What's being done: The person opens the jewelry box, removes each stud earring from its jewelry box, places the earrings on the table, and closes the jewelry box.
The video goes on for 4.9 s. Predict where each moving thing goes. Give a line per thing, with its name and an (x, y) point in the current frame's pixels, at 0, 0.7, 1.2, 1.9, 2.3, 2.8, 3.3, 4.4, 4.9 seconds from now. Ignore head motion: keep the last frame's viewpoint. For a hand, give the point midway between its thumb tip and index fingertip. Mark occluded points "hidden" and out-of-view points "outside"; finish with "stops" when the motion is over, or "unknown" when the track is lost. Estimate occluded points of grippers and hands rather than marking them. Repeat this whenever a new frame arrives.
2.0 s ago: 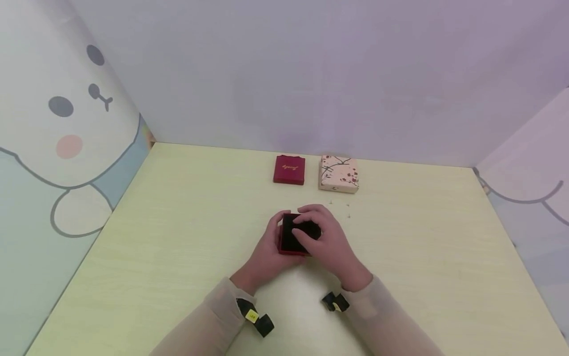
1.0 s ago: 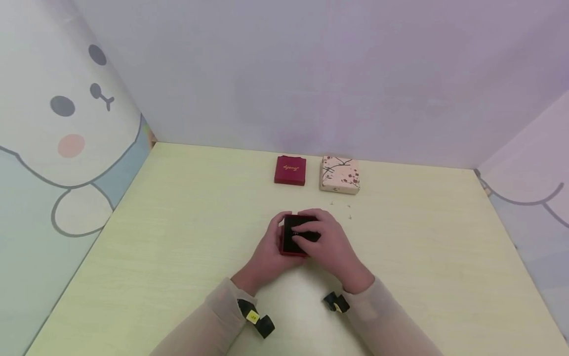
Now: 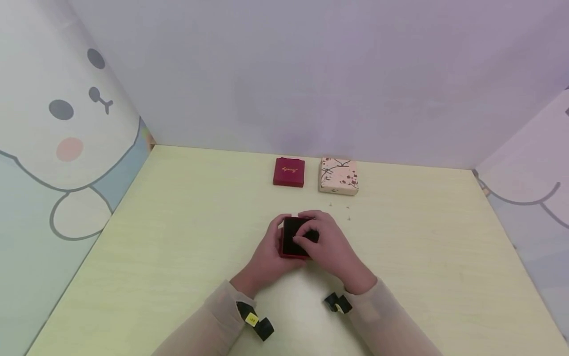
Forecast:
tiny stud earring: (293, 237) (296, 233) (304, 232) (344, 204) (333, 211) stops
right hand: (296, 243) (300, 236) (309, 234) (350, 204) (338, 212) (336, 213) (337, 214) (337, 210) (337, 206)

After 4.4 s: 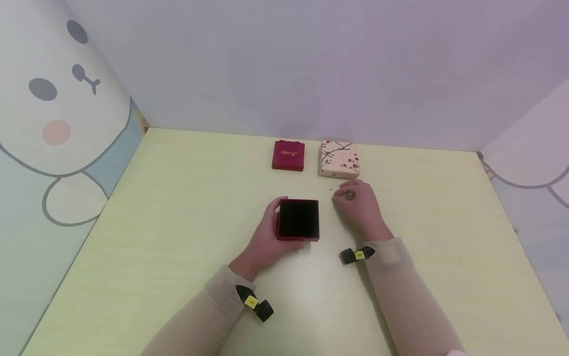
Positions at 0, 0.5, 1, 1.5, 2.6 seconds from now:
right hand: (337, 197) (338, 193) (327, 175) (303, 161) (279, 157)

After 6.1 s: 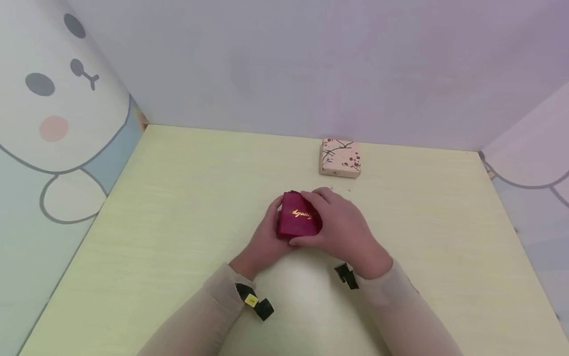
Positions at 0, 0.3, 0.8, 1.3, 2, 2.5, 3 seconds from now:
red box lid with gold lettering: (299, 215) (298, 216) (298, 216) (299, 216) (299, 215) (304, 211) (291, 178)
left hand: (296, 218) (295, 218) (294, 217) (292, 216) (294, 215) (298, 211) (284, 178)
right hand: (296, 221) (295, 221) (291, 220) (291, 220) (295, 218) (308, 216) (294, 183)

